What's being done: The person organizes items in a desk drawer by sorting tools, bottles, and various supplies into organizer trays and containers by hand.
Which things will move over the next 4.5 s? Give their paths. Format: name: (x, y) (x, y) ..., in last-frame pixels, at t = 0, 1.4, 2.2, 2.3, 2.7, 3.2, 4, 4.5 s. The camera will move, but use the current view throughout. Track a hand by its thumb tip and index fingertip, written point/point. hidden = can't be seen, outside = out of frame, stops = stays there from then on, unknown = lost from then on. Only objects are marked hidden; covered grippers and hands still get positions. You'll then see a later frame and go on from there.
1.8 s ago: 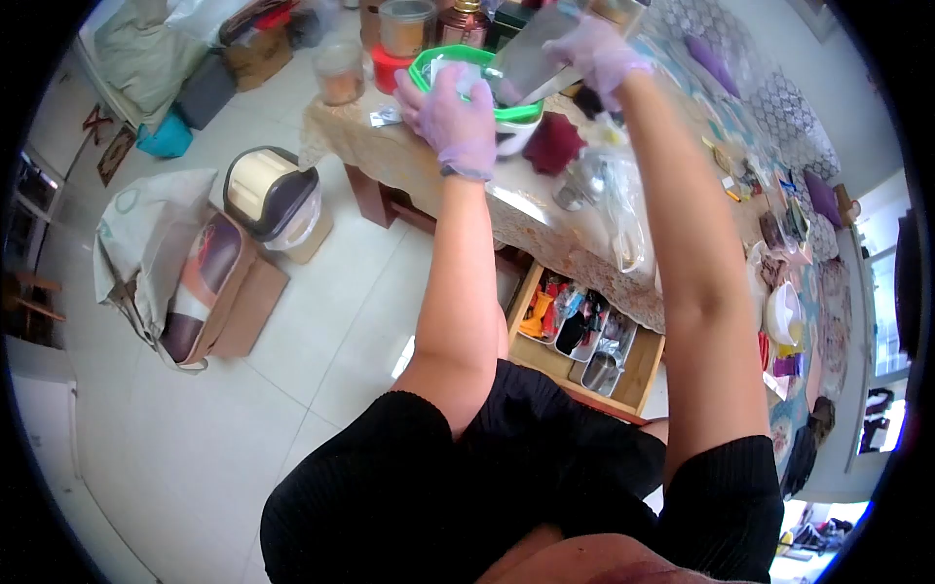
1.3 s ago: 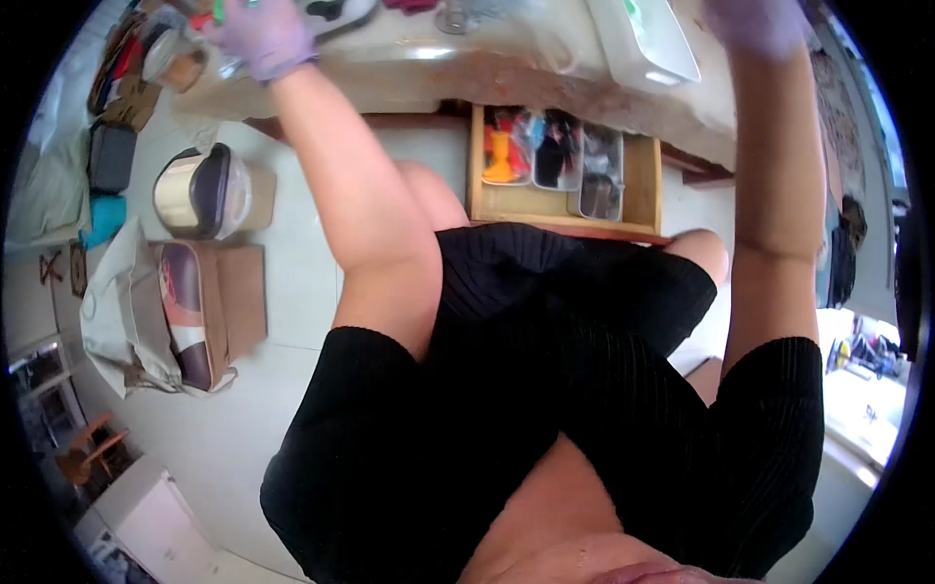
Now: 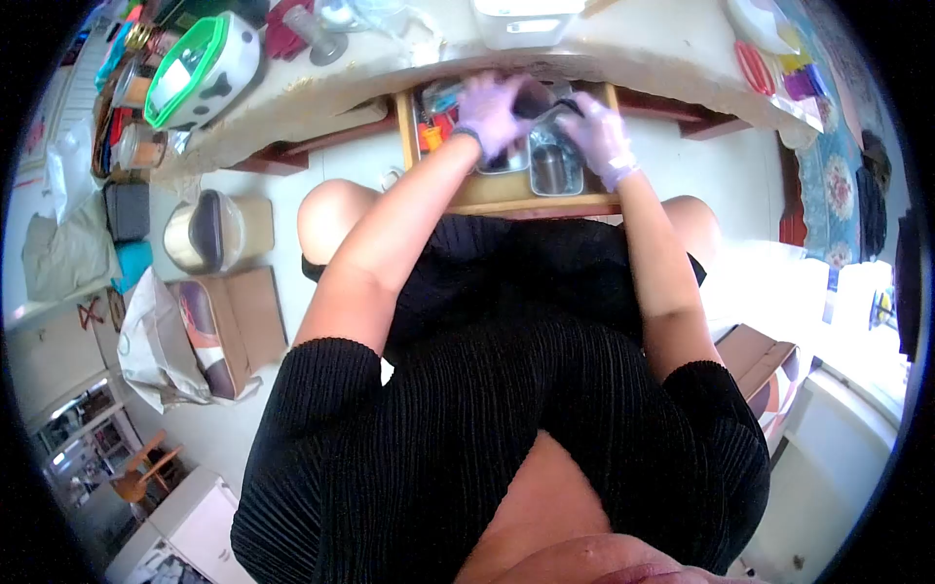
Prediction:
clear tray of metal tools: (555, 153) (555, 153) (555, 153) (555, 153) (555, 153) (555, 153) (558, 133) (551, 137)
dark flat items in clear packaging: (541, 102) (579, 154) (551, 136) (551, 142) (581, 146) (563, 112) (572, 120) (563, 106)
left hand: (534, 129)/(524, 82) (544, 140)/(578, 129) (535, 119)/(560, 110) (543, 122)/(563, 116) (569, 133)/(592, 128) (542, 118)/(574, 84) (568, 157)/(569, 149) (573, 167)/(561, 151)
right hand: (562, 118)/(568, 98) (603, 173)/(591, 142) (556, 154)/(563, 124) (562, 157)/(567, 130) (576, 154)/(593, 140) (556, 120)/(584, 98) (586, 123)/(587, 119) (573, 120)/(574, 111)

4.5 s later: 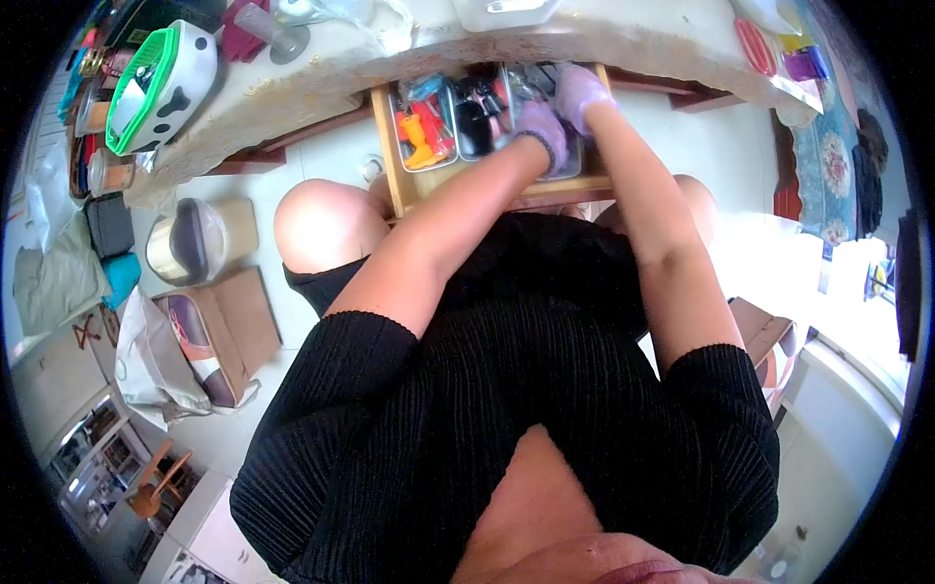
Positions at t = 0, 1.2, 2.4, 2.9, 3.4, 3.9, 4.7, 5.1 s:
dark flat items in clear packaging: (549, 85) (559, 94) (585, 103) (556, 102) (558, 102) (558, 104) (560, 118) (558, 100)
left hand: (563, 149)/(549, 131) (559, 157)/(570, 133) (557, 165)/(561, 137) (553, 168)/(550, 145) (552, 169)/(563, 146) (552, 166)/(560, 124) (555, 159)/(553, 123) (558, 161)/(560, 108)
right hand: (561, 99)/(562, 89) (562, 90)/(564, 84) (590, 102)/(593, 97) (564, 106)/(562, 102) (567, 141)/(559, 135) (577, 96)/(573, 94) (578, 154)/(581, 144) (579, 122)/(578, 116)

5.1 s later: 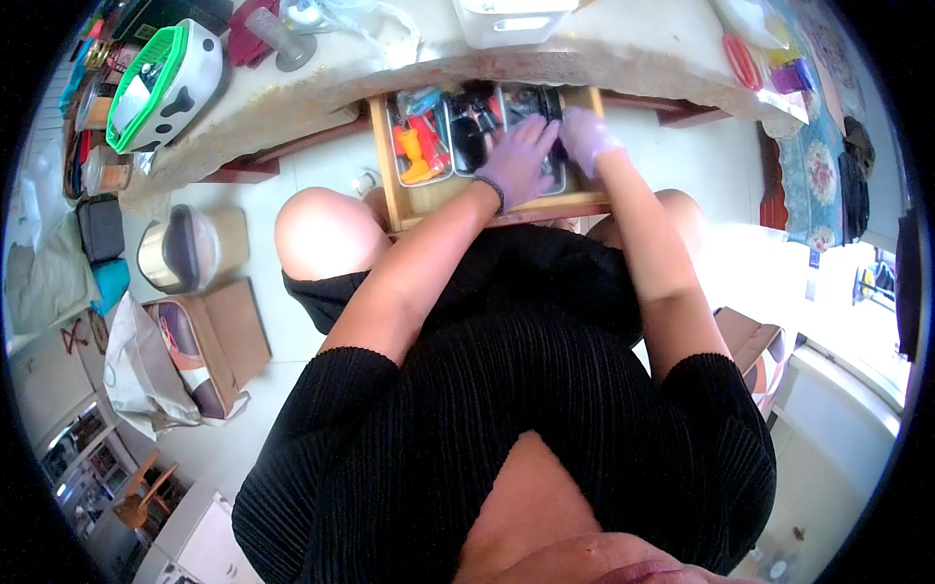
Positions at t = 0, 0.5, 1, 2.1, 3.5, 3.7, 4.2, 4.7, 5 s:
clear tray of orange and red items: (421, 139) (421, 139) (421, 139) (426, 164) (426, 161) (424, 163) (425, 150) stops
dark flat items in clear packaging: (552, 117) (553, 125) (549, 116) (549, 116) (555, 108) (558, 108) (572, 126) stops
left hand: (551, 176)/(554, 124) (552, 164)/(550, 124) (537, 165)/(524, 145) (493, 134)/(484, 120) (480, 106)/(476, 84) (479, 102)/(474, 89) (486, 104)/(479, 90) (530, 191)/(547, 165) (539, 160)/(545, 133)
right hand: (571, 138)/(570, 132) (573, 140)/(574, 135) (568, 126)/(569, 124) (548, 119)/(567, 117) (562, 125)/(565, 124) (567, 113)/(570, 114) (582, 129)/(591, 128) (576, 123)/(586, 119) (564, 121)/(567, 115)

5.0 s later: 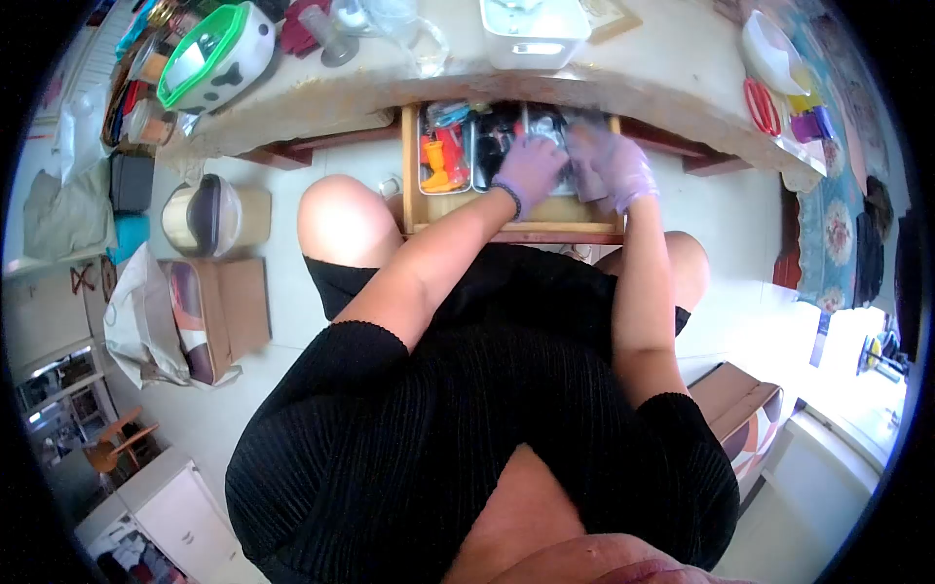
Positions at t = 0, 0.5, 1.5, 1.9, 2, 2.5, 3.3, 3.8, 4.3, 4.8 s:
dark flat items in clear packaging: (587, 153) (587, 151) (564, 134) (575, 131) (576, 131) (574, 136) (576, 130) hidden hidden hidden
left hand: (554, 186)/(563, 161) (511, 112)/(508, 96) (481, 104)/(496, 85) (474, 150)/(471, 131) (476, 178)/(476, 157) (477, 194)/(476, 174) (529, 169)/(521, 178) (537, 192)/(538, 177) (539, 195)/(539, 195) (543, 186)/(547, 184)
right hand: (582, 151)/(586, 146) (599, 163)/(603, 161) (594, 149)/(595, 138) (595, 146)/(596, 136) (595, 146)/(596, 135) (580, 147)/(584, 141) (593, 168)/(591, 161) (549, 124)/(555, 115) (588, 169)/(586, 164) (590, 173)/(580, 162)

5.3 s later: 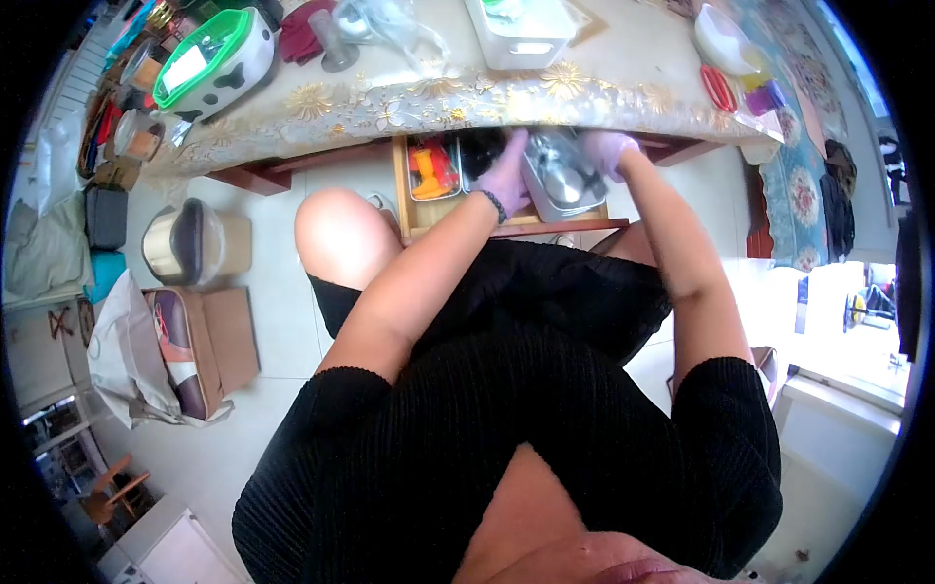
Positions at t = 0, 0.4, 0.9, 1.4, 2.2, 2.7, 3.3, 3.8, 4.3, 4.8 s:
clear tray of metal tools: (562, 172) (557, 226) (537, 285) (545, 289) (540, 286) (537, 222) (529, 167) (522, 154) (520, 152) (506, 151)
clear tray of black items: (481, 156) (481, 156) (481, 156) (484, 155) (510, 124) (519, 115) stops
left hand: (520, 127)/(543, 148) (522, 154)/(529, 174) (497, 243)/(510, 247) (517, 255)/(526, 253) (517, 254)/(528, 256) (492, 188)/(505, 191) (487, 135)/(483, 139) (489, 131)/(491, 122) (481, 116)/(481, 112) (489, 95)/(491, 89)
right hand: (600, 165)/(593, 162) (588, 192)/(586, 189) (531, 168)/(538, 192) (522, 167)/(524, 167) (493, 140)/(487, 146) (610, 175)/(587, 184) (565, 163)/(565, 168) (556, 165)/(560, 162) (568, 150)/(575, 153) (570, 125)/(568, 112)

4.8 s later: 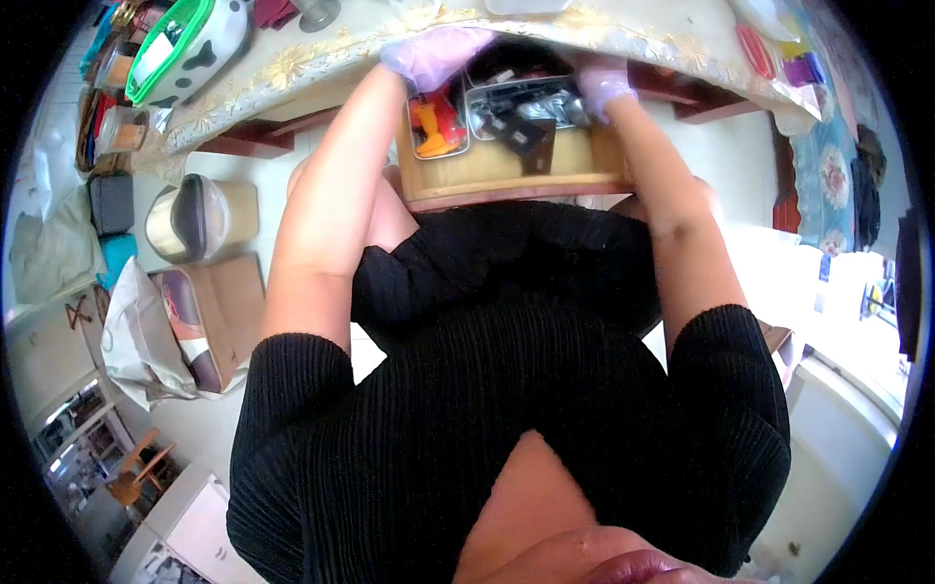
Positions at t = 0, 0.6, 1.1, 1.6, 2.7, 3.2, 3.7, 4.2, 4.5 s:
brown rectangular card: (538, 149) (538, 149) (538, 149) (538, 149) (538, 149) (538, 149) (538, 149) (537, 153) (534, 98)
small clear packet with white contents: hidden hidden (564, 67) (549, 74) (490, 95) (526, 104) (472, 64) (428, 55) (429, 52)
left hand: (493, 43)/(497, 36) (490, 29)/(494, 25) (490, 29)/(492, 30) (489, 29)/(490, 27) (472, 34)/(480, 33) (477, 41)/(462, 48) (459, 75)/(470, 46) (417, 63)/(426, 49) (408, 73)/(420, 60)
right hand: (590, 76)/(588, 61) (564, 85)/(546, 63) (473, 60)/(469, 49) (579, 81)/(571, 65) (539, 97)/(535, 90) (578, 100)/(573, 92) (529, 82)/(529, 62) (541, 153)/(549, 150) (548, 85)/(547, 83)

